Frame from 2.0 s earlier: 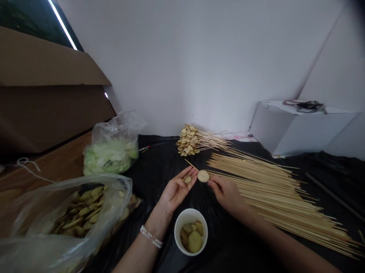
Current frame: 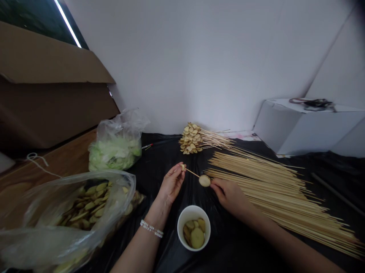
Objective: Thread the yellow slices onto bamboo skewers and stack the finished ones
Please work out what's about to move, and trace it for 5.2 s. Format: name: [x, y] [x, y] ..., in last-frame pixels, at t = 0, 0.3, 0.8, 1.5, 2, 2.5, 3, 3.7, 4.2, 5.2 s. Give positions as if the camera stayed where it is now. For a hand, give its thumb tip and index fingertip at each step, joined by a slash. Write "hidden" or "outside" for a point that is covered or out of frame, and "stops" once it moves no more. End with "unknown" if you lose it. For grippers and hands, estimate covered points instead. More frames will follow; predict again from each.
small yellow slice: [184, 168] [183, 168] [183, 168] [183, 166] [183, 168] [186, 168] [187, 168] [188, 168] [186, 168] [194, 172]
left hand: [181, 168]/[182, 164] [182, 167]/[181, 164] [183, 167]/[182, 164] [183, 168]/[183, 166] [184, 169]/[184, 167] [188, 169]/[187, 168] [189, 170]/[189, 169] [188, 168]/[189, 167] [186, 168]/[187, 167] [195, 172]/[196, 171]

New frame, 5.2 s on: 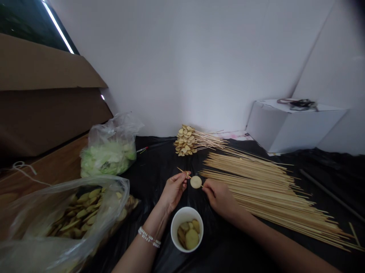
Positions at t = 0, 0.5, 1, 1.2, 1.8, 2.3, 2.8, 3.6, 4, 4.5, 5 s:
bamboo skewer with a round yellow slice: [196, 182] [196, 181] [199, 174] [199, 175] [198, 176] [197, 178] [197, 179] [197, 179] [200, 174] [199, 176] [196, 181]
small yellow slice: [188, 174] [190, 177] [193, 169] [193, 170] [191, 172] [190, 173] [190, 174] [189, 174] [194, 168] [193, 172] [189, 176]
small yellow slice: hidden hidden hidden hidden hidden hidden hidden [182, 203] [181, 171] [177, 170] [174, 168]
small yellow wedge slice: hidden hidden hidden hidden hidden hidden hidden hidden [181, 176] [174, 178] hidden
white paper cup: [187, 230] [187, 230] [187, 230] [187, 230] [186, 225] [182, 223] stops
left hand: [189, 174]/[190, 173] [192, 175]/[193, 176] [185, 179]/[185, 168] [179, 184]/[182, 167] [192, 223]/[197, 230] [180, 229]/[179, 225] [180, 221]/[182, 221] [183, 212]/[184, 209] [181, 174]/[183, 172] [175, 171]/[178, 169] [173, 169]/[175, 167]
right hand: [205, 188]/[204, 194] [205, 187]/[204, 193] [209, 182]/[208, 188] [209, 182]/[209, 188] [208, 183]/[208, 189] [206, 184]/[208, 191] [206, 185]/[207, 191] [207, 185]/[207, 191] [210, 180]/[209, 185] [208, 183]/[208, 188] [206, 186]/[205, 191]

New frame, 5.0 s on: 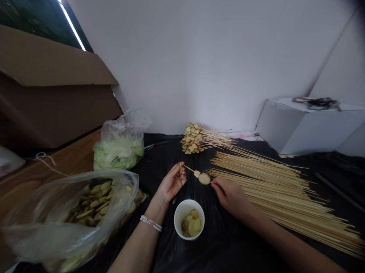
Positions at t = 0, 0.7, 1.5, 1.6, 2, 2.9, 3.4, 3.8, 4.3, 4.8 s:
small yellow slice: [182, 165] [183, 165] [184, 165] [185, 165] [185, 166] stops
left hand: [181, 166]/[183, 163] [181, 166]/[184, 163] [185, 167]/[185, 165] [186, 167]/[186, 165] [186, 168]/[185, 166] [188, 170]/[187, 168] stops
right hand: [214, 184]/[212, 189] [213, 185]/[211, 189] [213, 186]/[212, 191] [213, 186]/[212, 192] [213, 186]/[211, 191] [214, 189]/[213, 195] [214, 190]/[214, 197] stops

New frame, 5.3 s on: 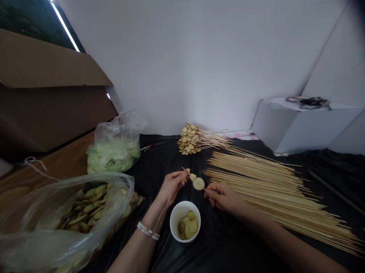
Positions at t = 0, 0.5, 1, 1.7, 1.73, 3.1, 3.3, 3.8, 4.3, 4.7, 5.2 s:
left hand: [189, 172]/[189, 173] [180, 169]/[183, 169] [179, 172]/[177, 165] [177, 169]/[175, 164] [177, 168]/[175, 164] [181, 168]/[180, 169] [182, 169]/[181, 169] [184, 170]/[184, 170] [181, 168]/[182, 169] stops

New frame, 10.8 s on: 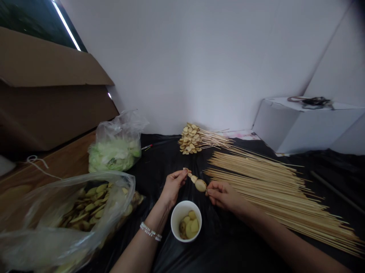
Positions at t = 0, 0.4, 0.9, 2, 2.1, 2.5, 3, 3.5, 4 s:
bamboo skewer with a round yellow slice: [200, 185] [200, 182] [199, 182] [194, 176] [194, 177] [193, 178] [190, 176] stops
small yellow slice: [194, 179] [194, 176] [193, 176] [188, 170] [188, 170] [186, 170] stops
small yellow slice: [190, 175] [190, 172] [189, 172] [184, 166] [184, 166] [183, 167] [179, 165] stops
small yellow wedge slice: [186, 171] [185, 167] [184, 167] [180, 163] [180, 162] [179, 164] [175, 161] stops

